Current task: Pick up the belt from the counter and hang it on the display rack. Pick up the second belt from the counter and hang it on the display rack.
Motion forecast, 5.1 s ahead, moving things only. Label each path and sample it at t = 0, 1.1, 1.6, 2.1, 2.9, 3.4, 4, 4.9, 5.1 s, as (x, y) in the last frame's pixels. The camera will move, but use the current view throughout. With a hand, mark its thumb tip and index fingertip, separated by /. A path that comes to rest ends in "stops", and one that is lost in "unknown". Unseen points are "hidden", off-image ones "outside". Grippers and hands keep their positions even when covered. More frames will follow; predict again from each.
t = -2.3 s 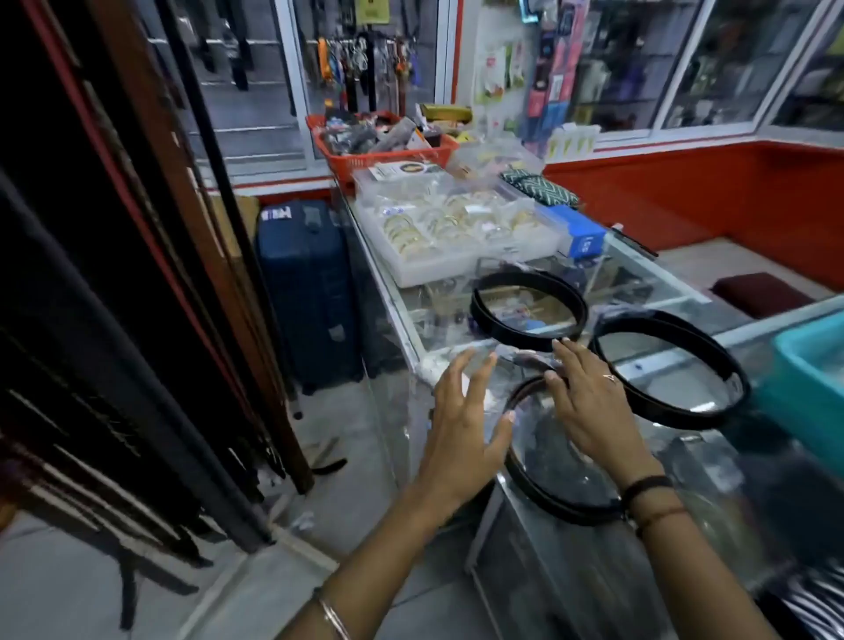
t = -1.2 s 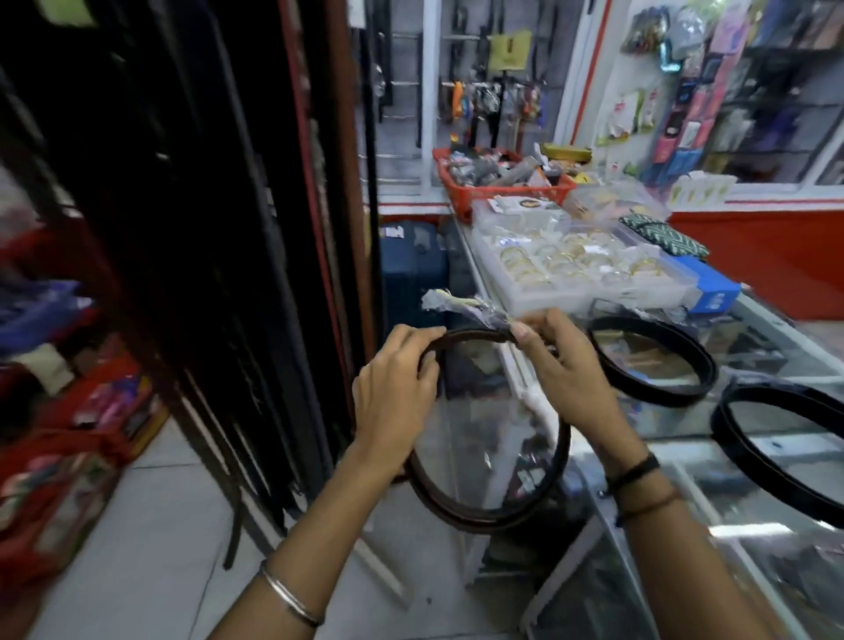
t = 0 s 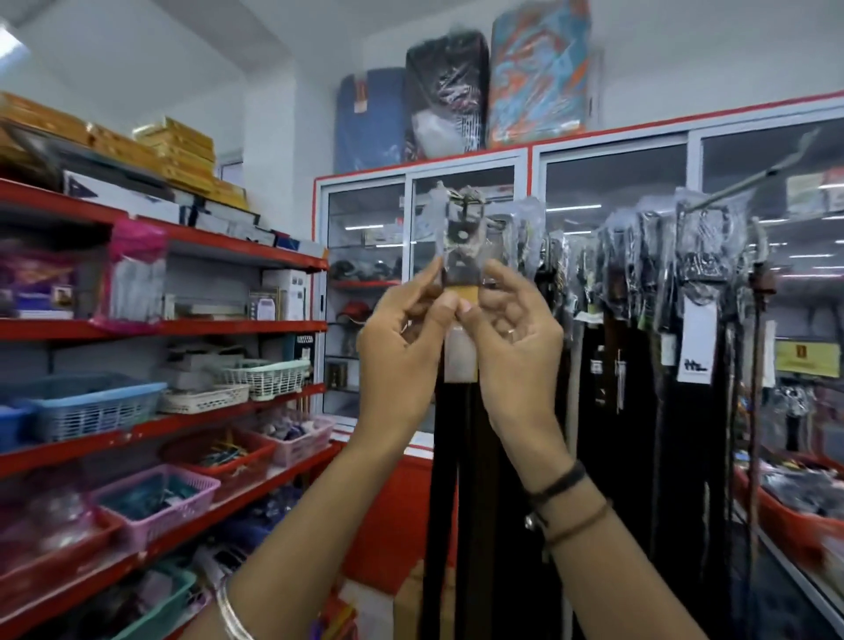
dark brown belt: (455, 429) (438, 425) (490, 446) (580, 394) stops
left hand: (450, 293)/(441, 250) (434, 264)/(439, 234) (457, 315)/(463, 270) outside outside outside outside outside (818, 199)/(830, 124)
right hand: (458, 299)/(479, 259) (451, 255)/(465, 232) (507, 318)/(504, 282) outside outside outside outside outside (837, 279)/outside

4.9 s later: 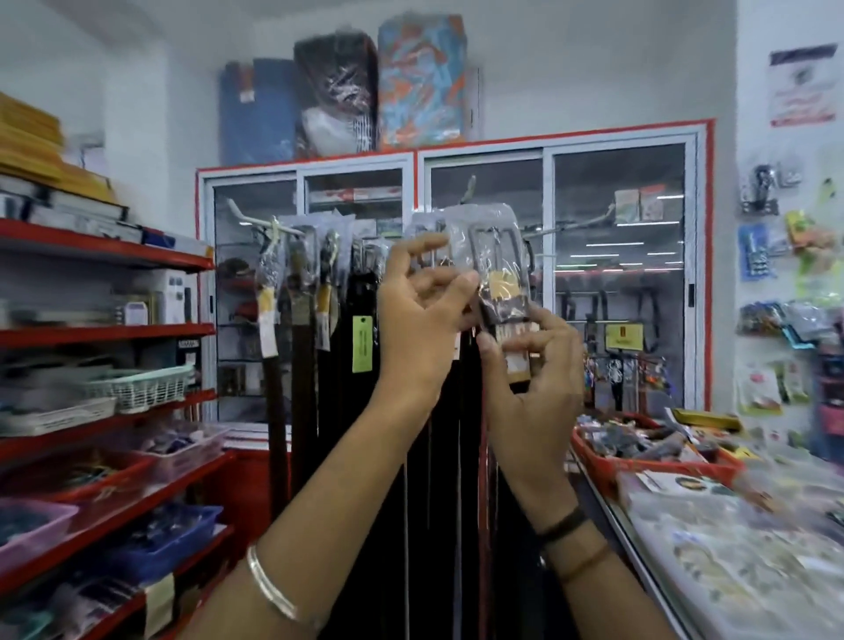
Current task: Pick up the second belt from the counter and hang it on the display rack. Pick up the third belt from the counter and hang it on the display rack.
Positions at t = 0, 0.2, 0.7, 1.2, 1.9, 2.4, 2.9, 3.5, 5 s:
black belt with yellow tag: (508, 442) (485, 426) (480, 408) (454, 406) (461, 431) hidden hidden hidden hidden
black belt with white tag: outside outside outside outside outside outside outside outside (520, 439)
left hand: (474, 273)/(456, 243) (461, 228)/(458, 178) (453, 204)/(453, 162) (434, 237)/(434, 204) (539, 419)/(550, 401) outside outside outside (491, 266)/(491, 216)
right hand: (488, 337)/(510, 335) (474, 283)/(514, 250) (467, 259)/(506, 222) (440, 281)/(474, 252) (597, 420)/(598, 384) outside outside outside (499, 300)/(534, 265)

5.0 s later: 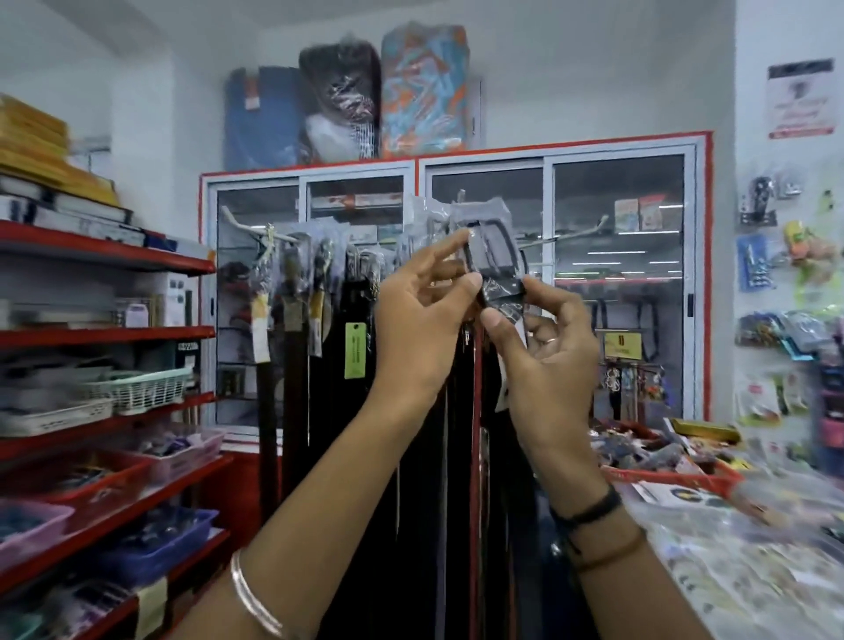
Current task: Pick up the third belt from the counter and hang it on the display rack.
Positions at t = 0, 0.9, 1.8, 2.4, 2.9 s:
black belt with white tag: (501, 449) (452, 420) (449, 420) stops
left hand: (477, 276)/(476, 228) (451, 255)/(445, 217) (432, 295)/(438, 254) (252, 308)/(256, 272) (286, 316)/(282, 273)
right hand: (483, 311)/(518, 277) (458, 283)/(472, 263) (450, 305)/(459, 265) (284, 391)/(286, 349) (305, 400)/(302, 357)

